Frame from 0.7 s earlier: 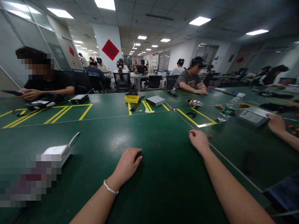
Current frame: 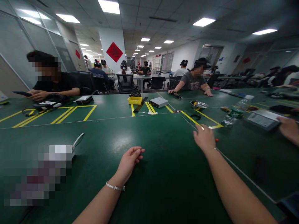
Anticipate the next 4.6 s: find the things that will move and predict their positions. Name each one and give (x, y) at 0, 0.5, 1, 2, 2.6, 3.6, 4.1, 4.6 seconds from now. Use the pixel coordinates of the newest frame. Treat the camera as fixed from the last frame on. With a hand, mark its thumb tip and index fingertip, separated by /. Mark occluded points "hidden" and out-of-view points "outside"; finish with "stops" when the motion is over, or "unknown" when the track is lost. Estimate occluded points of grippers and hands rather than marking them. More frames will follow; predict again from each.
small red plastic cap: (217, 140) hidden hidden (149, 153) (148, 151) (144, 153) (174, 132) hidden
left hand: (141, 150)/(142, 149) (139, 152)/(141, 146) (143, 155)/(142, 148) (141, 155)/(142, 151) (142, 155)/(143, 151) (143, 157)/(142, 155) (142, 156)/(141, 147) (142, 159)/(144, 156)
right hand: (194, 133)/(196, 126) (214, 142)/(212, 140) (153, 146)/(155, 143) (150, 151)/(149, 149) (150, 151)/(148, 149) (148, 153)/(142, 153) (176, 132)/(176, 130) (221, 141)/(219, 140)

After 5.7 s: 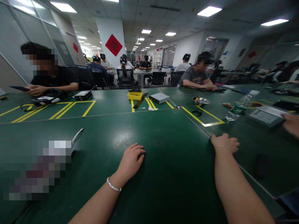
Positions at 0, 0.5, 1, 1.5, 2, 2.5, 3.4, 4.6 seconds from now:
small red plastic cap: hidden hidden hidden (215, 137) hidden hidden (145, 145) (146, 146)
left hand: (143, 155)/(146, 152) (143, 155)/(147, 153) (143, 155)/(147, 152) (143, 149)/(144, 144) (140, 147)/(139, 144) (140, 147)/(140, 144) (142, 151)/(141, 146) (141, 150)/(141, 147)

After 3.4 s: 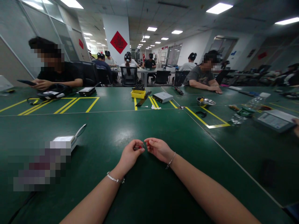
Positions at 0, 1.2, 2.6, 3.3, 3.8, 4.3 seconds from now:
small silver metal connector: (142, 146) (142, 145) (137, 147) hidden hidden (215, 137)
small red plastic cap: (147, 144) (148, 145) (140, 146) hidden hidden (218, 137)
left hand: (143, 149)/(143, 145) (143, 148)/(143, 145) (139, 147)/(137, 147) (142, 148)/(142, 144) (143, 150)/(145, 148) (144, 152)/(145, 142)
right hand: (148, 142)/(146, 141) (149, 142)/(149, 142) (143, 147)/(139, 146) (194, 129)/(195, 128) (214, 132)/(217, 131) (147, 152)/(142, 143)

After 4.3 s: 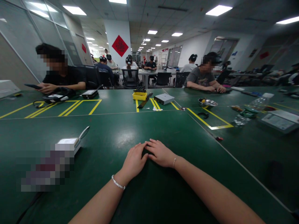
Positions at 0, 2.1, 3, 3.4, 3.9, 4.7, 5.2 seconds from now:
small silver metal connector: (218, 139) hidden (142, 148) stops
small red plastic cap: (221, 139) hidden hidden hidden hidden (147, 146) hidden
left hand: (146, 154)/(147, 143) (141, 144)/(142, 147) (142, 144)/(145, 146) (144, 146)/(143, 140) (142, 143)/(145, 148) (142, 144)/(144, 147) (145, 148)/(144, 145)
right hand: (149, 154)/(144, 145) (207, 134)/(212, 132) (156, 140)/(155, 138) (149, 144)/(149, 144) (150, 142)/(147, 144) stops

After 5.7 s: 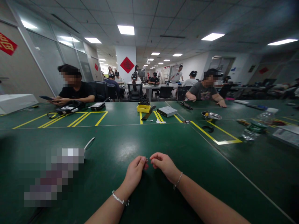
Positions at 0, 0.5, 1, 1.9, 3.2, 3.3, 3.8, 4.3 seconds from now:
small red plastic cap: hidden hidden (152, 160) hidden (147, 160) (145, 161) hidden hidden
left hand: (145, 158)/(147, 165) (148, 160)/(148, 161) (147, 166)/(148, 160) (146, 158)/(149, 162) (146, 163)/(146, 163) (146, 164)/(146, 163) (149, 168)/(149, 162) (149, 168)/(150, 165)
right hand: (151, 161)/(150, 160) (151, 159)/(152, 160) (150, 166)/(152, 161) (151, 159)/(150, 160) (148, 160)/(144, 161) (148, 161)/(144, 161) (207, 142)/(207, 143) unknown

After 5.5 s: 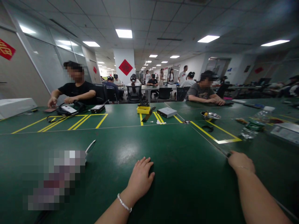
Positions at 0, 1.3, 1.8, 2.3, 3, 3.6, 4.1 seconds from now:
small red plastic cap: hidden (236, 158) hidden hidden (159, 163) (157, 162) (157, 161)
left hand: (153, 173)/(154, 163) (155, 169)/(156, 174) (148, 159)/(151, 161) (149, 159)/(151, 163) (150, 161)/(152, 164) (153, 163)/(154, 161) (151, 162)/(152, 158)
right hand: (232, 157)/(229, 152) (156, 173)/(153, 171) (209, 146)/(215, 142) unknown

